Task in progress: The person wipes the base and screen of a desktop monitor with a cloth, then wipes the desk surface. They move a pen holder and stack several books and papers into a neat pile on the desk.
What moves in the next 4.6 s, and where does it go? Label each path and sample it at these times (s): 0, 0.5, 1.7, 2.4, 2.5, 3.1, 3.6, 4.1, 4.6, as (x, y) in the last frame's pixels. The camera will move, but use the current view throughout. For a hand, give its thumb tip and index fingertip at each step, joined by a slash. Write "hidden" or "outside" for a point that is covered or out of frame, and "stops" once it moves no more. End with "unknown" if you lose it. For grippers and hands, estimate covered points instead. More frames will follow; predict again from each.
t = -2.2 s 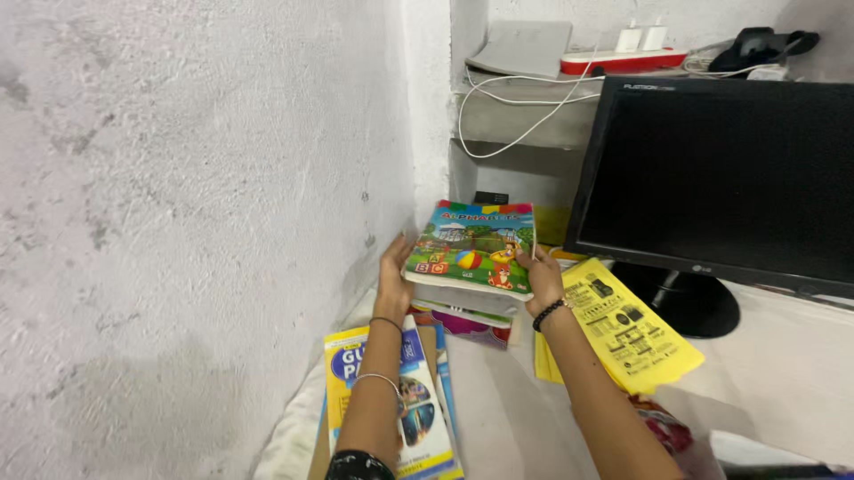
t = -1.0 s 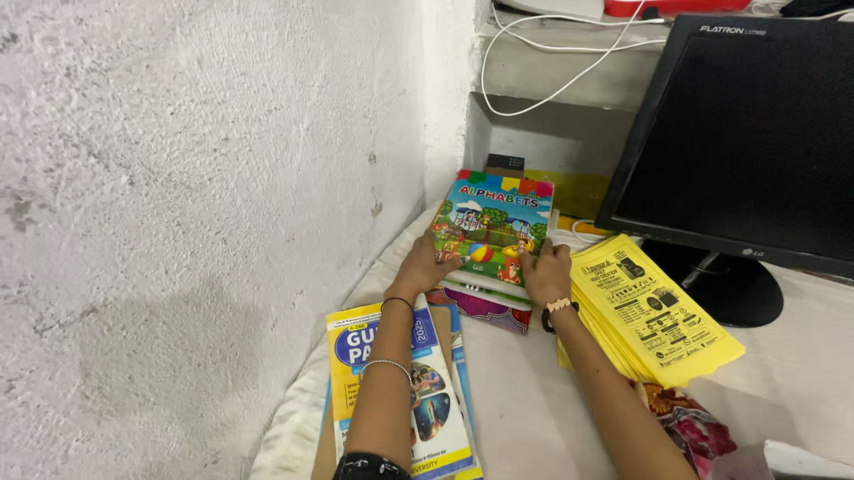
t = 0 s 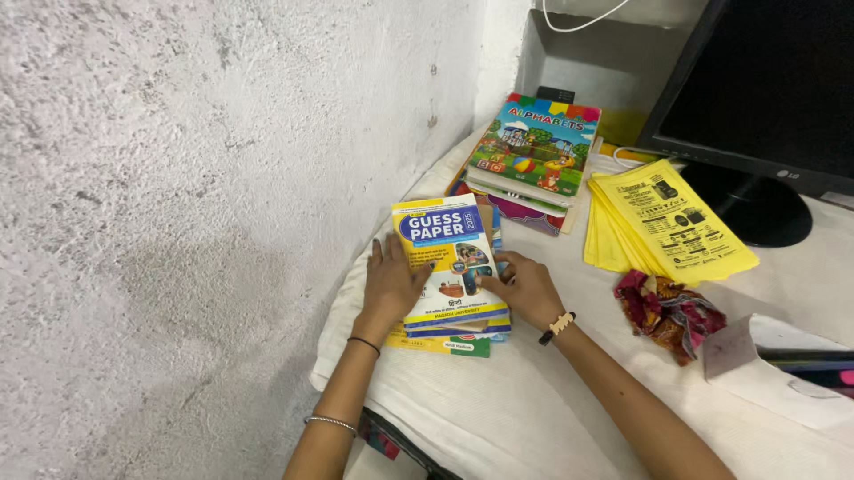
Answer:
yellow Hindi Guess Paper book: (448, 264) (475, 220) (528, 129) stops
brown paper-covered notebook: (486, 224) (486, 224) (486, 224) (452, 264) (462, 265) (516, 198) (539, 113) (524, 152) (499, 318)
left hand: (429, 267)/(394, 233) (466, 237)/(442, 194) (489, 171)/(484, 150) (433, 255)/(414, 221) (446, 254)/(435, 220) (497, 194)/(487, 162) (496, 155)/(490, 142) (488, 158)/(466, 129) (479, 212)/(467, 177)
right hand: (478, 281)/(493, 262) (517, 246)/(517, 230) (536, 161)/(543, 166) (478, 267)/(500, 255) (489, 262)/(506, 252) (547, 221)/(555, 192) (566, 147)/(573, 132) (555, 196)/(550, 175) (534, 202)/(538, 172)

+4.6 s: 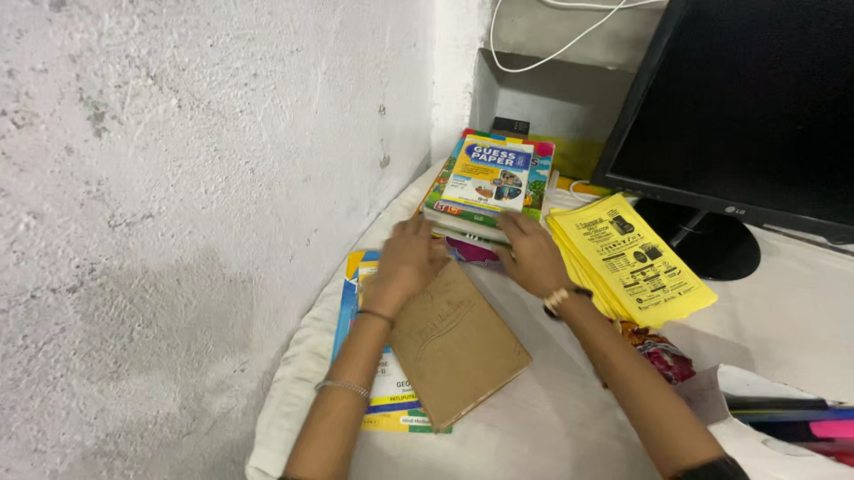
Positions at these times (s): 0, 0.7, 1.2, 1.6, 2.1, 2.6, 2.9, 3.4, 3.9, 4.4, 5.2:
yellow Hindi Guess Paper book: (491, 173) (476, 291) (512, 340) (512, 340) (512, 340) (512, 340) (512, 340) (512, 340) (512, 340) (512, 340) (520, 346)
blue diary: (348, 307) (348, 307) (348, 307) (350, 293) (305, 322) (421, 207) (486, 181) (488, 171) (484, 171) (484, 169) (493, 204)
left hand: (442, 264)/(426, 226) (385, 279)/(374, 260) (369, 305)/(362, 287) (357, 286)/(342, 299) (324, 222)/(313, 228) (391, 146)/(384, 143) (419, 188)/(418, 171) (431, 215)/(427, 190) (431, 215)/(427, 190) (430, 210)/(429, 190) (482, 239)/(466, 237)
right hand: (498, 252)/(500, 220) (489, 348)/(468, 320) (419, 301)/(423, 296) (423, 297)/(426, 276) (424, 297)/(425, 278) (472, 241)/(457, 236) (527, 203)/(519, 201) (522, 192)/(526, 202) (525, 195)/(537, 201) (506, 230)/(530, 194) (464, 359)/(445, 317)

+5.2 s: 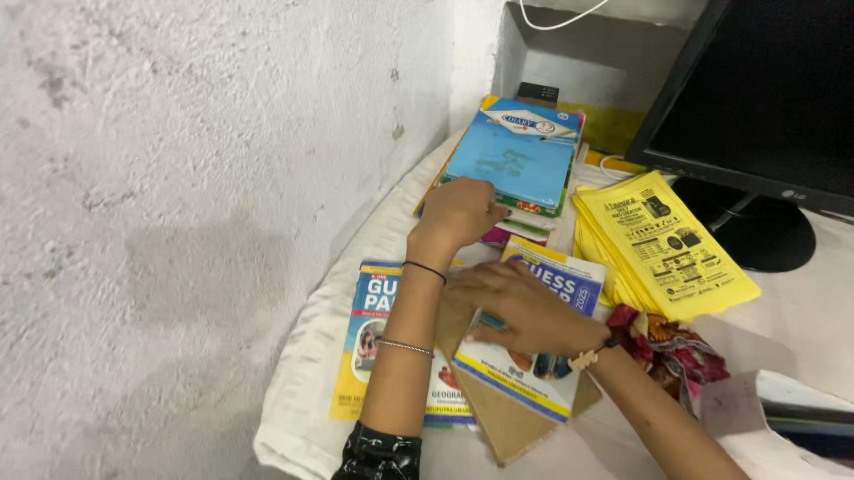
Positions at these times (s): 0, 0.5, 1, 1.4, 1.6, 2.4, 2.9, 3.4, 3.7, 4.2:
yellow Hindi Guess Paper book: (531, 327) (571, 343) (570, 343) (556, 336) (556, 336) (556, 336) (556, 336) (556, 336) (556, 336) (580, 351)
brown paper-covered notebook: (496, 400) (479, 369) (486, 379) (449, 349) (439, 339) (532, 133) (528, 136) (523, 133) (530, 129) (487, 160)
left hand: (498, 213)/(482, 211) (430, 274)/(402, 278) (462, 296)/(456, 265) (396, 255)/(379, 224) (371, 241)/(349, 214) (478, 162)/(466, 144) (472, 171)/(465, 148) (461, 172)/(461, 151) (472, 158)/(468, 137) (523, 292)/(515, 283)
right hand: (474, 339)/(456, 295) (487, 348)/(491, 332) (504, 327)/(503, 294) (502, 312)/(503, 284) (503, 318)/(488, 286) (552, 152)/(539, 154) (523, 190)/(547, 180) (519, 189)/(548, 171) (528, 187)/(550, 174) (597, 321)/(606, 312)

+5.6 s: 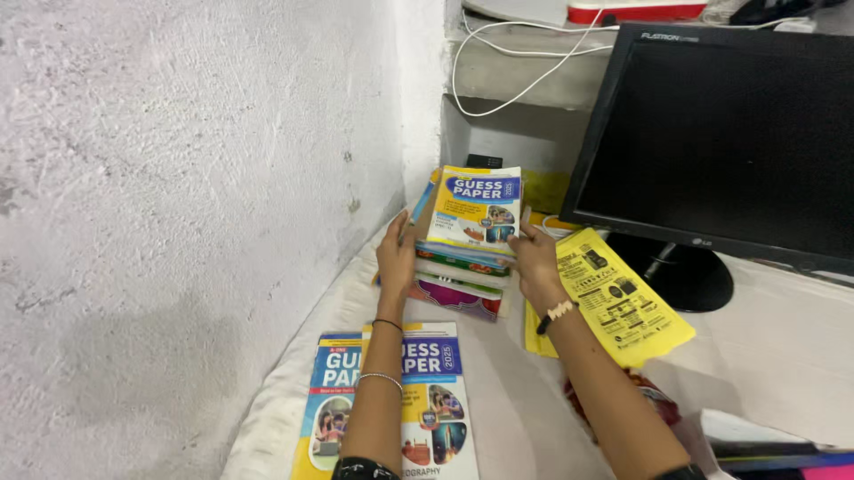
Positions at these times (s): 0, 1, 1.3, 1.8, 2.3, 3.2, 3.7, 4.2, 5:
yellow Hindi Guess Paper book: (476, 209) (451, 193) (454, 233) stops
yellow Geography Guess Paper book: (419, 400) (419, 400) (419, 400) (419, 400) (419, 400) (419, 399) (426, 386) (471, 202) (462, 189)
left hand: (414, 226)/(409, 210) (413, 228)/(413, 213) (418, 243)/(415, 217) (456, 273)/(442, 230) (461, 272)/(442, 230) (377, 335)/(355, 327) (396, 351)/(388, 325) (414, 198)/(410, 186) (417, 229)/(418, 208)
right hand: (510, 236)/(507, 221) (469, 241)/(485, 218) (476, 264)/(490, 229) (490, 289)/(490, 253) (490, 279)/(492, 252) (461, 355)/(462, 352) (461, 370)/(459, 345) (507, 234)/(503, 220) (495, 205)/(496, 203)

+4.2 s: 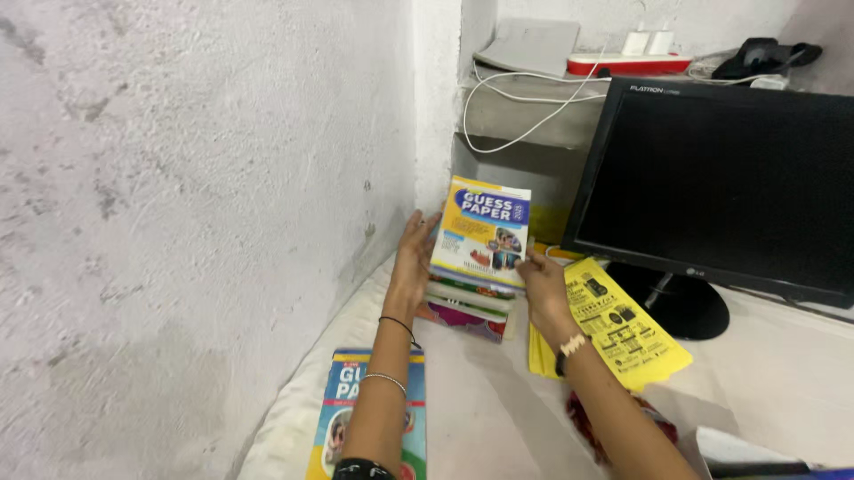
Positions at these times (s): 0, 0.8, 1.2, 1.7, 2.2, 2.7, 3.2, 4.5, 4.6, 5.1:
yellow Geography Guess Paper book: (483, 232) (474, 221) (470, 215) (474, 237) (474, 237) (474, 237) (474, 237) (474, 237) (474, 237) hidden
blue and green Guess Paper book: (367, 420) (367, 420) (367, 420) (392, 427) (382, 426) (446, 279) (469, 218) (467, 232) stops
left hand: (430, 228)/(425, 217) (430, 257)/(431, 237) (430, 250)/(428, 233) (393, 349)/(369, 339) (356, 393)/(333, 389) (415, 261)/(412, 243) (421, 223)/(412, 212) (533, 280)/(544, 260) (556, 309)/(570, 288) (562, 385)/(575, 365)
right hand: (515, 263)/(511, 250) (503, 237)/(503, 234) (501, 233)/(513, 224) (450, 382)/(445, 372) (432, 434)/(425, 411) (492, 307)/(495, 282) (503, 223)/(503, 214) (531, 289)/(536, 269) (554, 311)/(559, 291) (565, 399)/(570, 373)

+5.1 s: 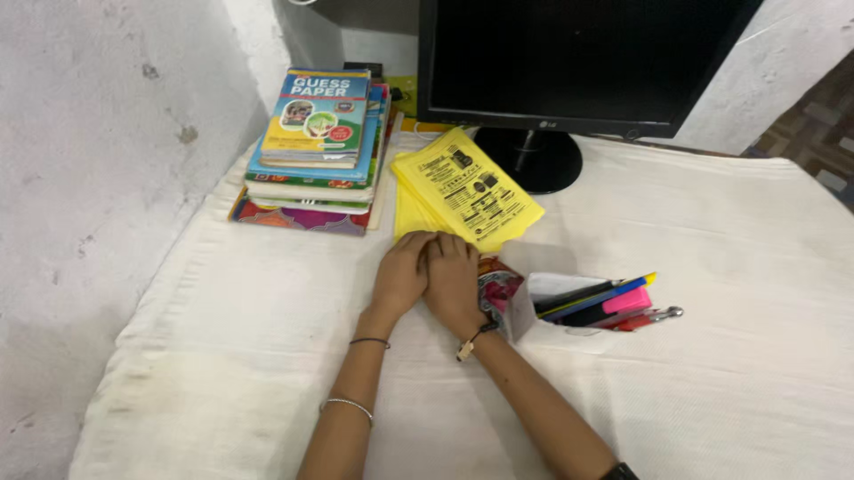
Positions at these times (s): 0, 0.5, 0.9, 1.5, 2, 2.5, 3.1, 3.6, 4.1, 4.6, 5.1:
white pen holder with pens: (567, 313) (567, 313) (567, 316) (547, 287) (452, 255) (276, 230) (208, 230) (181, 230) (169, 226) (169, 236) (169, 236)
left hand: (424, 255)/(434, 235) (441, 259)/(460, 229) (540, 305)/(547, 277) (529, 311)/(514, 255) (425, 273)/(417, 214) (250, 235)/(220, 209) (195, 255)/(129, 241) (183, 259)/(136, 264) (186, 248)/(121, 261) (315, 215)/(310, 207) (453, 274)/(441, 255)
right hand: (427, 268)/(431, 243) (441, 291)/(450, 241) (558, 294)/(542, 261) (633, 322)/(617, 219) (490, 266)/(497, 204) (298, 243)/(305, 214) (232, 202)/(209, 175) (210, 204)/(198, 178) (217, 203)/(205, 172) (325, 210)/(303, 183) (498, 212)/(499, 195)

